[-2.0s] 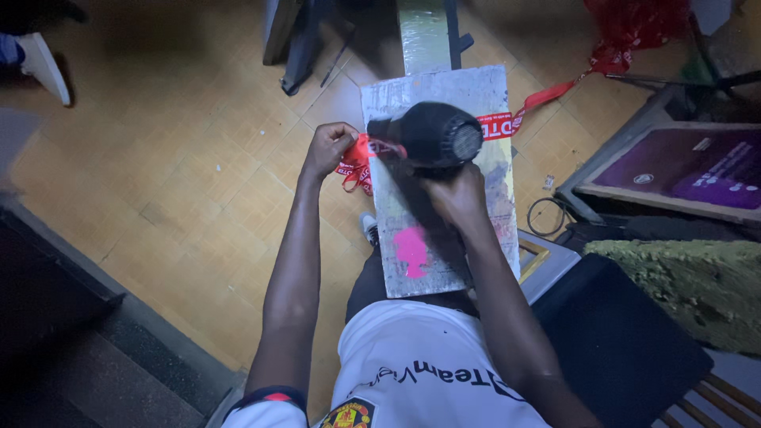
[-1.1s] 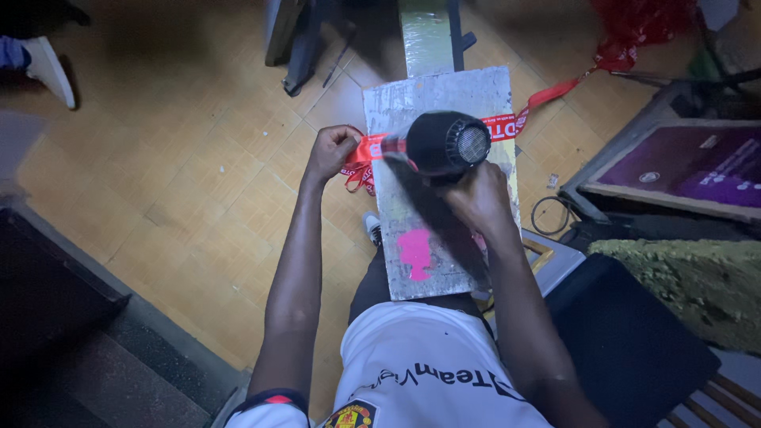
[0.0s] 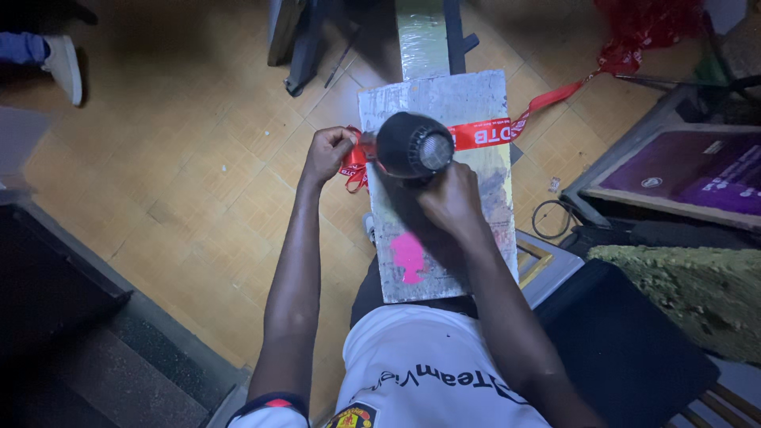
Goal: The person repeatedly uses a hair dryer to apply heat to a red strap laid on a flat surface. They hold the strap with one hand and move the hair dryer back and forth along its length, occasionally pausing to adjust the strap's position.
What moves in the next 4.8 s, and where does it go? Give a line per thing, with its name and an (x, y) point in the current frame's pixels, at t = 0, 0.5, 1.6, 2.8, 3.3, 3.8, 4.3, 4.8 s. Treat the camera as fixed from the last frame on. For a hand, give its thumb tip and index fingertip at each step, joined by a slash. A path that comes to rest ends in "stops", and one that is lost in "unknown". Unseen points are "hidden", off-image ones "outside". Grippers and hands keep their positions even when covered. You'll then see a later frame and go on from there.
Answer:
black hair dryer: (411, 146) (429, 144) (475, 142) (486, 153) (548, 144) (589, 135) (594, 136) (558, 146)
red strap with white DTB lettering: (464, 136) (477, 133) (398, 146) (410, 143) (418, 142) stops
right hand: (431, 184)/(428, 184) (444, 181)/(447, 182) (481, 172)/(481, 172) (488, 187)/(495, 184) (535, 180)/(548, 178) (551, 174)/(559, 182) (551, 169)/(553, 174) (539, 180)/(552, 186)

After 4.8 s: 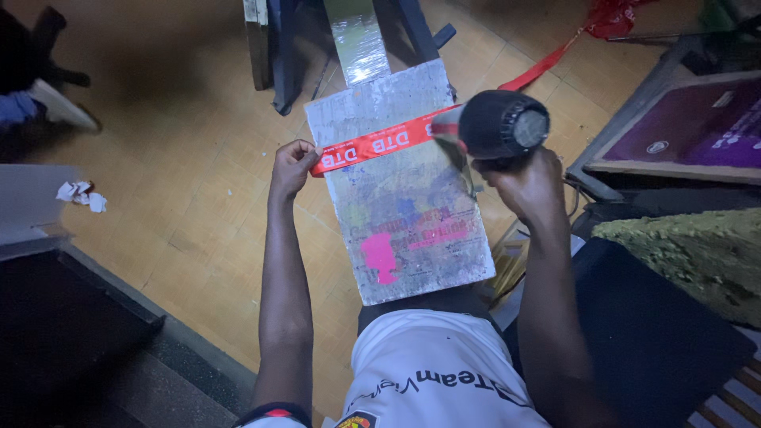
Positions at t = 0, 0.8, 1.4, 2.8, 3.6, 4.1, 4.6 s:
black hair dryer: (497, 127) (435, 139) (419, 145) (346, 163) (411, 152) (411, 189) (403, 195)
red strap with white DTB lettering: (385, 143) (383, 144) (382, 143) (423, 125) (381, 132) (396, 134) (395, 136)
left hand: (322, 149)/(317, 153) (327, 151)/(323, 154) (332, 150)/(326, 153) (321, 143)/(324, 154) (322, 144)/(325, 154) (334, 154)/(334, 153) (332, 159)/(332, 151)
right hand: (484, 165)/(500, 168) (449, 178)/(465, 177) (446, 181)/(453, 183) (379, 190)/(388, 191) (397, 181)/(422, 161) (399, 216)/(408, 222) (422, 200)/(422, 203)

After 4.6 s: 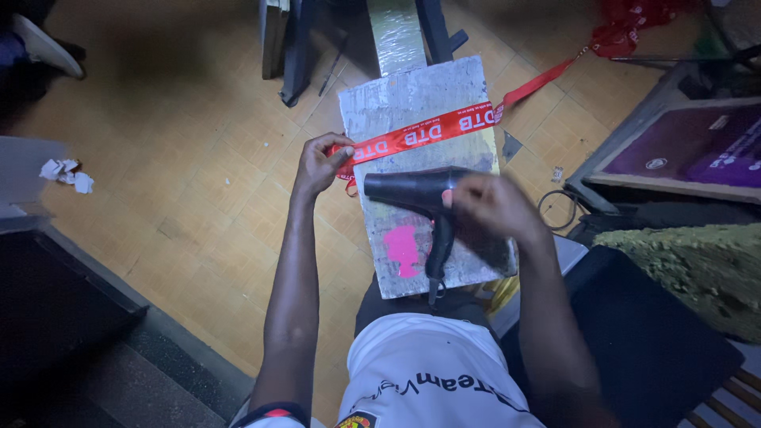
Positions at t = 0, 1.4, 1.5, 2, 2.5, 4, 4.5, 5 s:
black hair dryer: (430, 194) (430, 194) (430, 194) (430, 194) (430, 194) (430, 194) (456, 177) (418, 133)
red strap with white DTB lettering: (421, 134) (413, 134) (414, 137) (413, 129) (416, 129) (424, 120) (417, 122) (345, 141)
left hand: (355, 153)/(356, 145) (362, 139)/(363, 138) (342, 144)/(348, 141) (319, 143)/(323, 147) (332, 145)/(336, 148) (367, 137)/(363, 121) (352, 131)/(353, 122) (325, 139)/(330, 142)
right hand: (452, 198)/(450, 202) (460, 118)/(469, 123) (482, 131)/(488, 137) (506, 104)/(496, 99) (499, 94)/(501, 95) (465, 216)/(463, 220) (443, 213)/(447, 205) (406, 166)/(413, 155)

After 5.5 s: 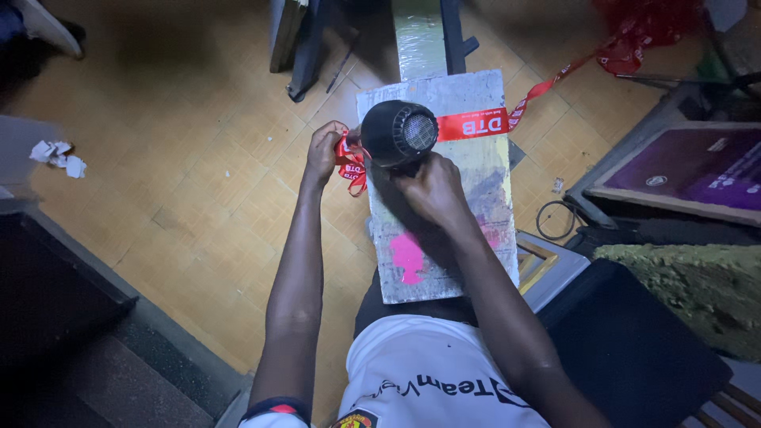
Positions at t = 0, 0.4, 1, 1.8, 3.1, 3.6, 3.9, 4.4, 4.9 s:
black hair dryer: (397, 133) (401, 133) (409, 134) (458, 123) (447, 124) (527, 120) (553, 121) (520, 108) (543, 123)
red strap with white DTB lettering: (452, 126) (452, 125) (458, 125) (400, 135) (387, 137) (416, 130) (421, 129) (415, 130) (423, 129)
left hand: (342, 134)/(350, 137) (342, 134)/(351, 136) (339, 132)/(351, 134) (364, 139)/(358, 135) (362, 135)/(359, 135) (361, 135)/(360, 133) (353, 134)/(351, 132) (356, 134)/(353, 133) (362, 136)/(359, 134)
right hand: (397, 178)/(406, 170) (413, 179)/(416, 168) (416, 180)/(421, 170) (452, 160)/(463, 157) (448, 166)/(456, 160) (520, 161)/(527, 159) (534, 162)/(551, 166) (520, 148)/(523, 152) (533, 161)/(543, 163)

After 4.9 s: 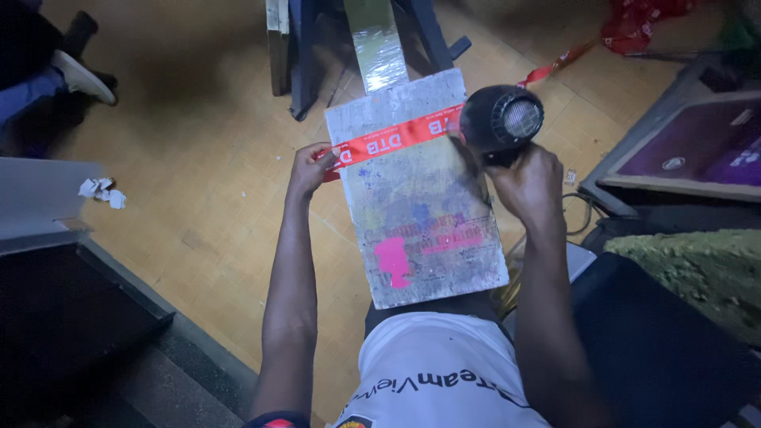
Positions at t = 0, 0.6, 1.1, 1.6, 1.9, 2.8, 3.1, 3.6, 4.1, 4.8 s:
black hair dryer: (499, 120) (468, 123) (383, 141) (339, 163) (387, 154) (435, 189) (434, 194) stops
red strap with white DTB lettering: (400, 137) (394, 138) (434, 124) (417, 132) (439, 126) (402, 137) (401, 139) (390, 146) (381, 155) (399, 151)
left hand: (340, 150)/(339, 148) (341, 150)/(340, 147) (327, 144)/(336, 156) (318, 145)/(329, 160) (319, 142)/(335, 154) (332, 156)/(331, 152) (337, 166)/(335, 159) (335, 165)/(336, 160) (316, 159)/(317, 147) (341, 155)/(348, 153)
right hand: (489, 159)/(504, 160) (466, 166)/(479, 162) (404, 181)/(406, 173) (371, 192)/(369, 187) (395, 189)/(408, 177) (423, 209)/(436, 220) (437, 232)/(457, 244) (425, 126)/(421, 122) (426, 142)/(437, 144) (452, 144)/(462, 145)

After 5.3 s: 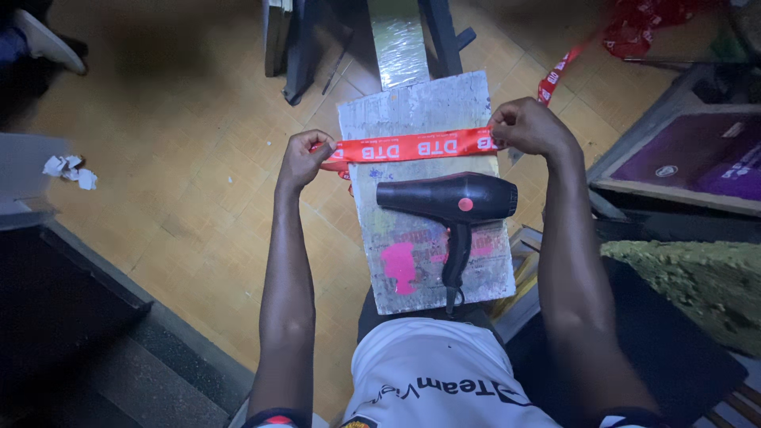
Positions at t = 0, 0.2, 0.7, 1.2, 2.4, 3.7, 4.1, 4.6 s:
black hair dryer: (457, 200) (457, 200) (457, 200) (457, 200) (457, 200) (452, 192) (442, 165) (386, 140)
red strap with white DTB lettering: (414, 147) (413, 144) (415, 140) (417, 139) (418, 137) (412, 132) (405, 133) (451, 129)
left hand: (337, 147)/(337, 148) (332, 147)/(333, 148) (326, 144)/(328, 144) (329, 139)/(332, 140) (345, 146)/(346, 149) (340, 142)/(346, 134) (328, 142)/(335, 144) (323, 147)/(331, 148)
right hand: (487, 134)/(492, 135) (497, 126)/(491, 121) (503, 122)/(496, 112) (500, 119)/(496, 107) (488, 114)/(494, 103) (436, 219)/(445, 232) (429, 203)/(428, 201) (377, 184)/(398, 173)

